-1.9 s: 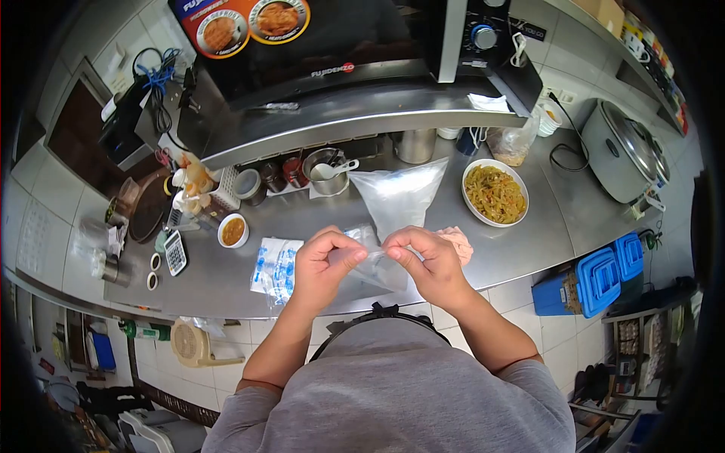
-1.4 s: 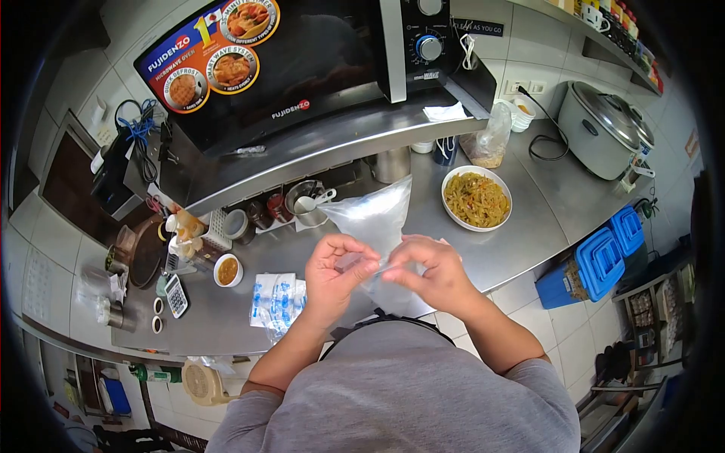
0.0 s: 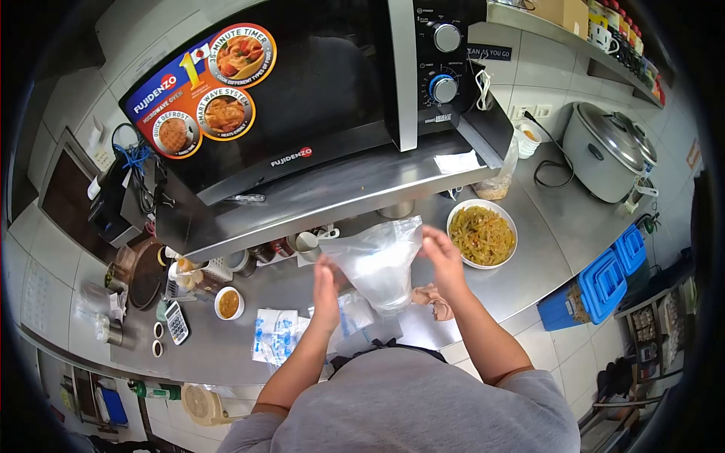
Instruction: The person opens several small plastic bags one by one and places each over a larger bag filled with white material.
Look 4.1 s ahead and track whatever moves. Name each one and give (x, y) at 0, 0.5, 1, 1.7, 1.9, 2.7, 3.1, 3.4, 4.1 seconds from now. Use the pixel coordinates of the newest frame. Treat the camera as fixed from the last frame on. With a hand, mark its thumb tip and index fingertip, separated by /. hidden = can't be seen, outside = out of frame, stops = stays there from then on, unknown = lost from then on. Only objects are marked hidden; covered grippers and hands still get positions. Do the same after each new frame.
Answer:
small clear plastic bag: hidden (371, 332) (378, 342) (395, 387) (381, 373) (428, 322) (396, 234) (382, 258) hidden
left hand: (349, 268)/(348, 257) (359, 330)/(348, 308) (364, 350)/(364, 345) (366, 367)/(365, 335) (368, 359)/(366, 334) (334, 324)/(347, 327) (343, 248)/(351, 241) (361, 280)/(368, 280) (300, 307)/(276, 262)
right hand: (418, 245)/(418, 230) (421, 303)/(432, 274) (404, 325)/(405, 303) (375, 360)/(380, 349) (382, 350)/(386, 346) (415, 321)/(408, 320) (430, 229)/(428, 231) (414, 264)/(409, 269) (455, 358)/(455, 348)

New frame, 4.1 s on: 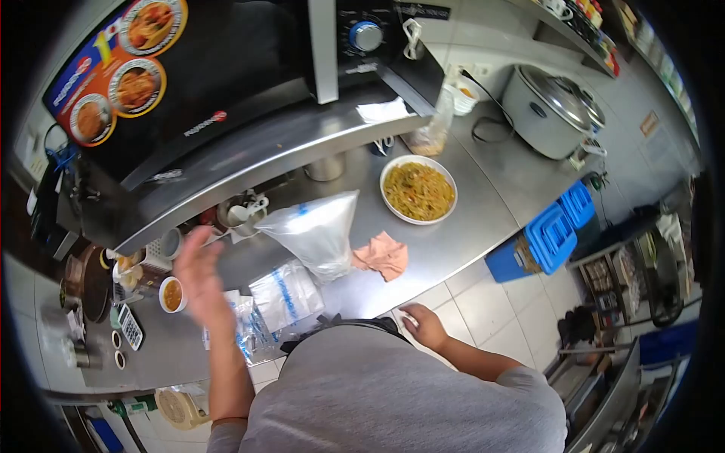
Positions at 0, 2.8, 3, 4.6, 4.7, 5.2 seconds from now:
small clear plastic bag: hidden hidden hidden (273, 308) (273, 308) (274, 292)
right hand: (406, 318)/(405, 308) (510, 309)/(510, 313) (591, 264)/(593, 268) (285, 327)/(273, 306) (281, 302)/(272, 279) (286, 315)/(280, 306)

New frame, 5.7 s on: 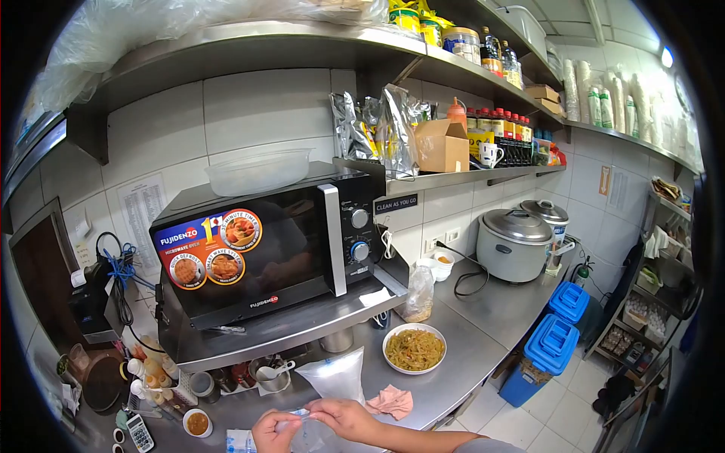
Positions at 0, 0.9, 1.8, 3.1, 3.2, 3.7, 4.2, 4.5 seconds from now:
small clear plastic bag: (317, 434) (324, 448) (337, 369) hidden hidden hidden hidden hidden
small clear plastic bag: hidden hidden (320, 420) (334, 437) (330, 436) (330, 435) (364, 385) (341, 376)
left hand: (299, 424)/(294, 415) (290, 419)/(303, 430) (314, 387)/(306, 380) (331, 425)/(319, 415) (325, 425)/(315, 415) (298, 408)/(303, 414) (314, 360)/(319, 360) (310, 377)/(311, 370)
right hand: (313, 414)/(312, 407) (354, 437)/(351, 441) (360, 360)/(361, 353) (334, 418)/(333, 412) (338, 422)/(337, 418) (347, 430)/(347, 435) (364, 343)/(357, 348) (369, 359)/(368, 355)

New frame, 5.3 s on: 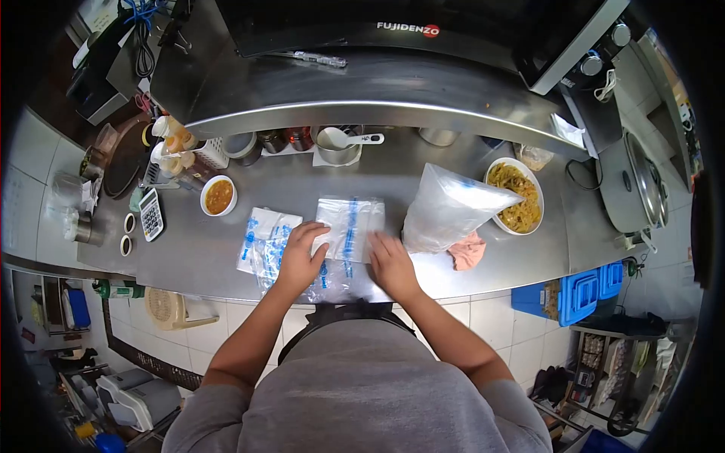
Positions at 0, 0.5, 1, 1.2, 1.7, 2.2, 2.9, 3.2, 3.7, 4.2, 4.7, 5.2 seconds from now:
large white-filled plastic bag: (451, 210) (451, 210) (451, 210) (451, 210) (451, 210) (451, 210) (451, 210) (463, 221) (503, 228) stops
small clear plastic bag: (350, 230) (344, 236) (396, 294) (420, 308) (461, 335) (453, 329) (445, 188) (464, 195) hidden hidden hidden hidden
small clear plastic bag: hidden hidden hidden hidden hidden hidden (458, 322) (458, 322) (444, 275) (419, 281) (412, 288) (434, 288)
left hand: (327, 244)/(327, 227) (333, 253)/(323, 208) (389, 291)/(381, 277) (418, 279)/(407, 274) (458, 295)/(468, 268) (428, 286)/(422, 302) (410, 203)/(417, 205) (455, 203)/(445, 161) (421, 274)/(412, 265) (387, 263)/(379, 259) (396, 291)/(394, 265) (415, 289)/(409, 280)
right hand: (373, 252)/(373, 234) (360, 255)/(358, 239) (422, 267)/(426, 257) (444, 275)/(451, 270) (466, 292)/(473, 289) (483, 314)/(468, 304) (461, 220)/(458, 214) (474, 217)/(479, 189) (466, 251)/(473, 238) (445, 294)/(450, 268) (422, 273)/(423, 267) (443, 279)/(442, 271)

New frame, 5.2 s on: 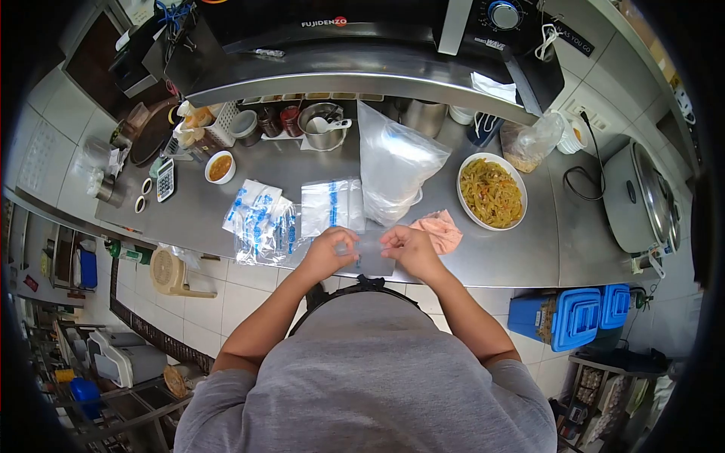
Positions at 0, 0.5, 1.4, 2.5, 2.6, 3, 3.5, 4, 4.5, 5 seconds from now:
large white-filled plastic bag: (394, 162) (394, 162) (394, 162) (394, 162) (394, 162) (394, 162) (392, 169) (398, 180) (403, 185) (403, 174)
small clear plastic bag: (369, 251) (397, 284) (387, 153) (402, 156) (404, 156) (402, 171) hidden hidden hidden hidden
left hand: (358, 255)/(353, 245) (390, 251)/(387, 247) (368, 138)/(369, 141) (377, 158)/(387, 174) (385, 163)/(393, 177) (393, 172)/(396, 180) (398, 214)/(398, 184) (396, 222)/(372, 192) (384, 221)/(370, 183) (379, 223)/(372, 195)
right hand: (385, 249)/(385, 241) (432, 238)/(426, 237) (426, 170)/(418, 168) (423, 175)/(425, 178) (422, 177)/(424, 182) (422, 190)/(415, 193) (426, 201)/(424, 195) (420, 215)/(424, 209) (417, 213)/(423, 201) (422, 238)/(431, 218)

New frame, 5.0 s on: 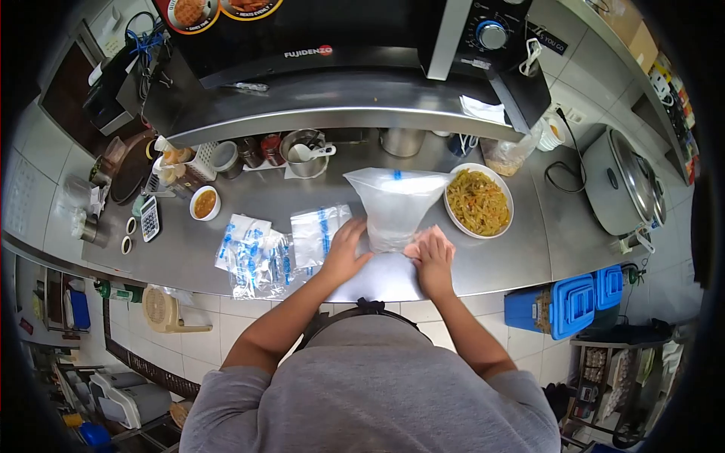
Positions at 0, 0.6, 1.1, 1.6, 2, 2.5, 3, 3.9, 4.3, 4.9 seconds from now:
small clear plastic bag: hidden (312, 235) (309, 232) (296, 260) (325, 283) (370, 277) (398, 201) hidden hidden hidden
small clear plastic bag: hidden hidden hidden hidden hidden hidden hidden (327, 259) (329, 257) (344, 289)
pink cloth: (429, 243) (441, 257) (441, 257) (441, 257) (441, 257) (441, 257) (441, 257) (441, 257) (441, 257) hidden
left hand: (375, 248)/(364, 222) (275, 259)/(268, 236) (299, 242)/(295, 215) (285, 242)/(287, 238) (311, 237)/(312, 254) (341, 218)/(346, 228) (373, 202)/(380, 204) (299, 230)/(342, 201) (326, 233)/(329, 220) (341, 264)/(357, 240)
right hand: (417, 257)/(424, 237) (328, 230)/(330, 222) (321, 232)/(321, 229) (316, 258)/(323, 252) (361, 308)/(357, 289) (443, 249)/(432, 244) (428, 209)/(427, 202) (350, 257)/(387, 206) (352, 246)/(356, 237) (366, 270)/(377, 250)

